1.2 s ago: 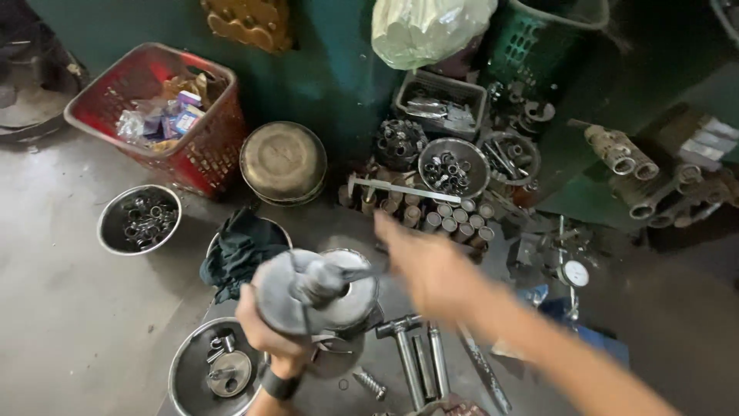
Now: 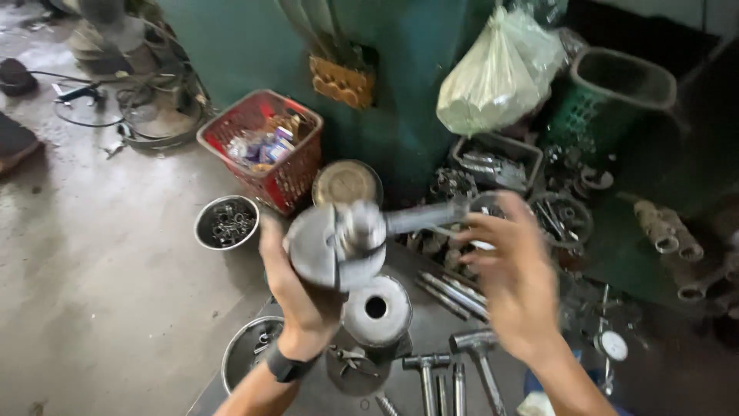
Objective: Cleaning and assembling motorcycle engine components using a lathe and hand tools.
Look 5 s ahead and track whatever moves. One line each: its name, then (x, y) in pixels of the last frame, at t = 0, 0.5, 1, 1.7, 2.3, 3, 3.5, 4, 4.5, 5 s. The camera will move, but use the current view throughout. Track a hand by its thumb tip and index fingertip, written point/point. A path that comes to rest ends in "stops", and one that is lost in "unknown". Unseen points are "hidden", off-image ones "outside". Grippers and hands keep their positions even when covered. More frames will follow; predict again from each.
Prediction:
crankshaft half with connecting rod: (337, 244) (189, 63) (197, 114) (392, 293) (391, 289) (389, 325) (368, 340) (327, 327) (383, 315) (438, 285)
beige cleaning rag: (430, 358) (430, 358) (430, 358) (430, 358) (430, 358) (430, 358) outside (420, 298) (394, 283) (394, 283)
left hand: (264, 223)/(323, 204) outside/(177, 0) outside/(49, 36) (355, 287)/(379, 271) (349, 285)/(378, 269) (384, 312)/(389, 296) (355, 330)/(365, 315) (304, 323)/(321, 299) (393, 305)/(381, 290) (305, 345)/(295, 342)

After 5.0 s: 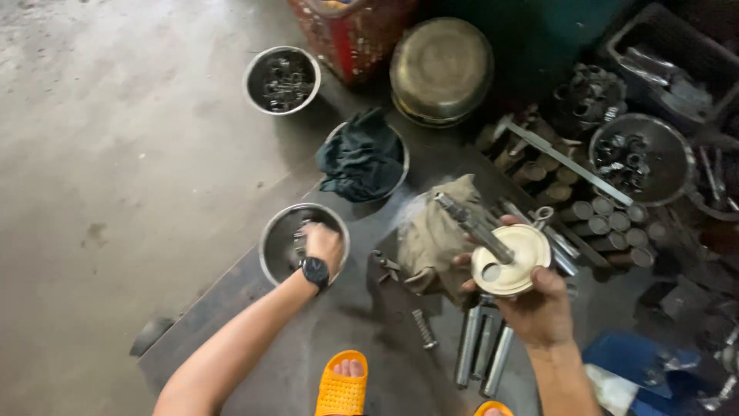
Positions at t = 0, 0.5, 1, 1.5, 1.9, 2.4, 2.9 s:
crankshaft half with connecting rod: (509, 259) (560, 296) (665, 404) hidden hidden hidden hidden
left hand: (331, 253)/(322, 247) (302, 263)/(307, 266) unknown
right hand: (534, 273)/(498, 218) (611, 302)/(535, 266) unknown

